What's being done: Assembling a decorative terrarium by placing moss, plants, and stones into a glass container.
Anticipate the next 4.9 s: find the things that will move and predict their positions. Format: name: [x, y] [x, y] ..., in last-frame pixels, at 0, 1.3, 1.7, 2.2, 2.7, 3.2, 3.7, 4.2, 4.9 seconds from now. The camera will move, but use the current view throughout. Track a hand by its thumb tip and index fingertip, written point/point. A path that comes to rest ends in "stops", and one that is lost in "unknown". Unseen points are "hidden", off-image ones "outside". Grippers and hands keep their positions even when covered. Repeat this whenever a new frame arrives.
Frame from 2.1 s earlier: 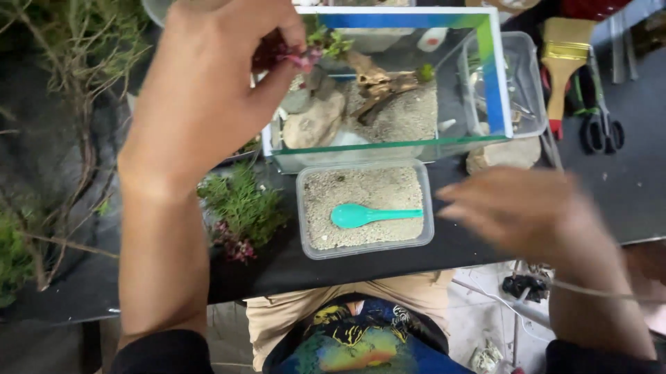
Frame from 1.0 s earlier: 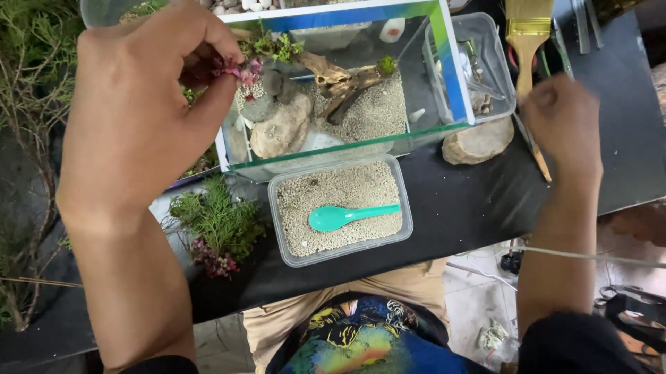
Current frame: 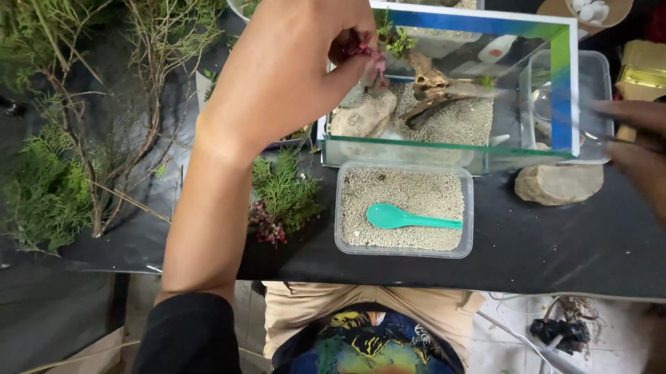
pink-purple plant sprig: [364, 54] [370, 56] [373, 51] [375, 53] [370, 64] [364, 77] hidden hidden hidden
long metal tweezers: [552, 110] [500, 96] [478, 87] [467, 85] [463, 83] [445, 82] [424, 70] [415, 68] [413, 70]
left hand: [358, 51]/[356, 59] [360, 52]/[367, 63] [363, 51]/[361, 51] [357, 54]/[366, 59] [354, 55]/[376, 67] [348, 49]/[365, 46] [354, 49]/[363, 41] [355, 49]/[357, 50] [353, 45]/[361, 45]
right hand: [596, 141]/[582, 106] [522, 117]/[513, 77] [506, 121]/[497, 72] [495, 117]/[491, 73] [497, 120]/[491, 76] [466, 98]/[463, 72] [439, 83]/[439, 60] [428, 80]/[433, 71] [428, 84]/[433, 64]

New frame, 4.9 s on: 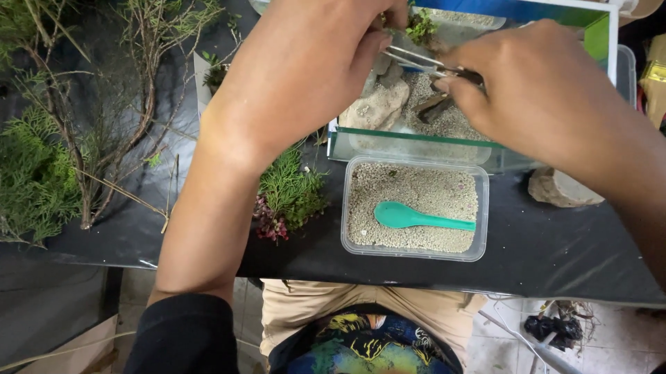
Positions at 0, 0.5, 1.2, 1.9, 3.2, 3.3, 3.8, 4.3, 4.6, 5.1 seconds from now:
long metal tweezers: [432, 64] [434, 68] [431, 66] [428, 66] [425, 69] [425, 70] [423, 72] [441, 77] [432, 72] [435, 73]
right hand: [447, 80]/[452, 58] [451, 92]/[459, 69] [441, 82]/[445, 59] [446, 83]/[449, 70] [444, 88]/[464, 88] [447, 88]/[469, 90] [442, 88]/[449, 79] [459, 99]/[464, 67] [446, 93]/[462, 87] [453, 89]/[467, 90]

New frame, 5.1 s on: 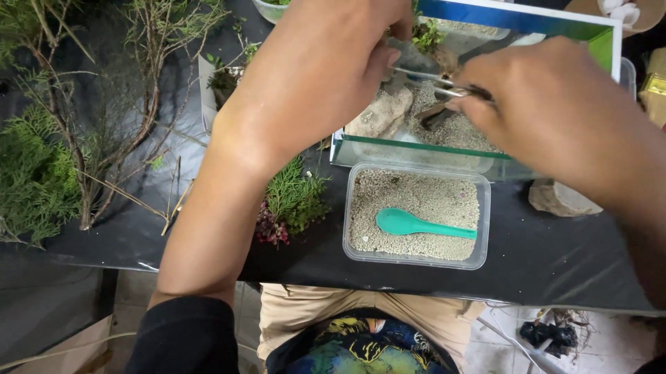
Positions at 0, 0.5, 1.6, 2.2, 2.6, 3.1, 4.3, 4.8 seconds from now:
long metal tweezers: [439, 83] [434, 82] [427, 74] [522, 91] [606, 109] [656, 119] [641, 152] [641, 152]
left hand: [380, 48]/[388, 45] [382, 51]/[387, 44] [380, 52]/[389, 44] [379, 48]/[390, 46] [389, 32]/[396, 39] [391, 47]/[404, 28] [395, 33]/[386, 45] [374, 35]/[381, 40]
right hand: [457, 100]/[471, 101] [460, 104]/[479, 101] [445, 101]/[471, 100] [527, 128]/[531, 81] outside [594, 113]/[612, 95] unknown

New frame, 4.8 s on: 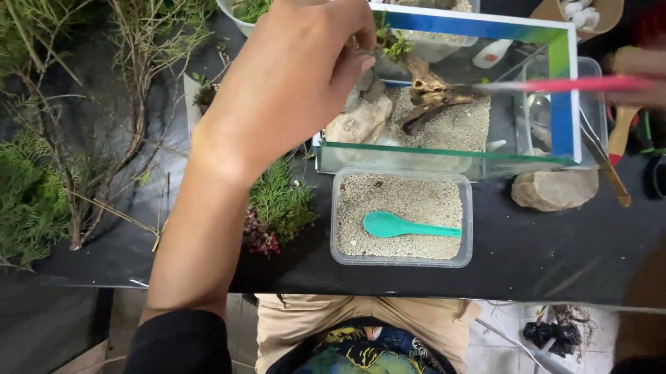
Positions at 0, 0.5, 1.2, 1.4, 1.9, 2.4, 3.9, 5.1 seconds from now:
thin pink-handled brush: [572, 84] [367, 78] [368, 82] [362, 97] [355, 100] [355, 97] [363, 81] [358, 85]
left hand: [348, 53]/[354, 58] [342, 53]/[351, 57] [345, 53]/[351, 54] [342, 53]/[352, 53] [344, 52]/[351, 53] [343, 50]/[352, 51] [331, 53]/[341, 45] [323, 56]/[343, 40]
right hand: [593, 89]/[557, 75] [386, 107]/[377, 88] [382, 99]/[374, 84] [382, 104]/[372, 91] [374, 101]/[361, 94] [373, 97]/[363, 92] [382, 92]/[369, 83] [378, 92]/[366, 84]

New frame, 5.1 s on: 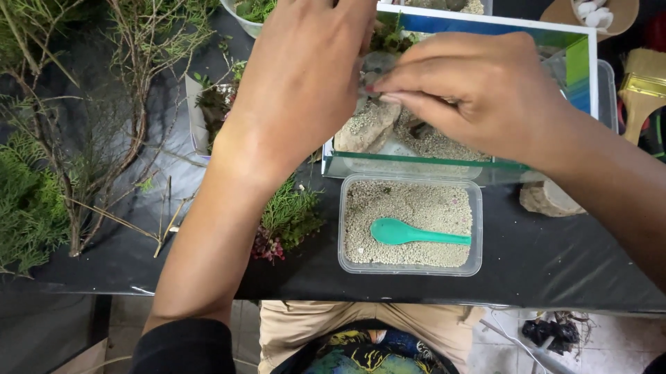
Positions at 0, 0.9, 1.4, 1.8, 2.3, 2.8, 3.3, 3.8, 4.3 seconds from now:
thin pink-handled brush: [370, 88] [402, 80] [558, 102] [636, 113] hidden hidden hidden hidden hidden
left hand: [335, 58]/[357, 42] [326, 51]/[363, 35] [330, 54]/[358, 36] [346, 41]/[352, 43] [348, 50]/[352, 45] [347, 44]/[353, 39] [341, 38]/[347, 35] [328, 41]/[348, 33] [333, 39]/[353, 23]
right hand: [392, 96]/[380, 87] [413, 90]/[405, 76] unknown

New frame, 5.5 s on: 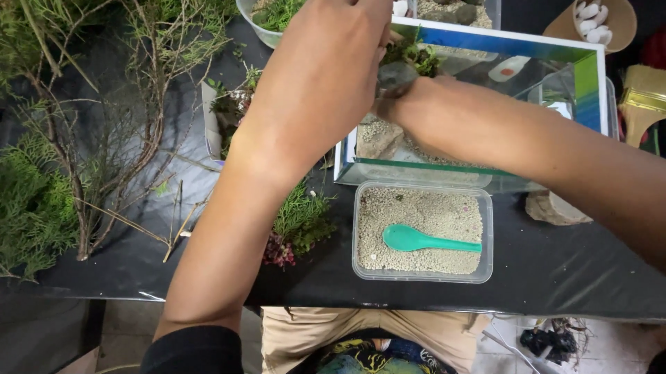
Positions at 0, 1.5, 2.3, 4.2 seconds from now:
left hand: [360, 39]/[376, 39] [362, 46]/[374, 43] [363, 46]/[372, 47] outside
right hand: [430, 116]/[378, 120] [424, 115]/[397, 111] [431, 110]/[405, 112] [524, 84]/[528, 89]

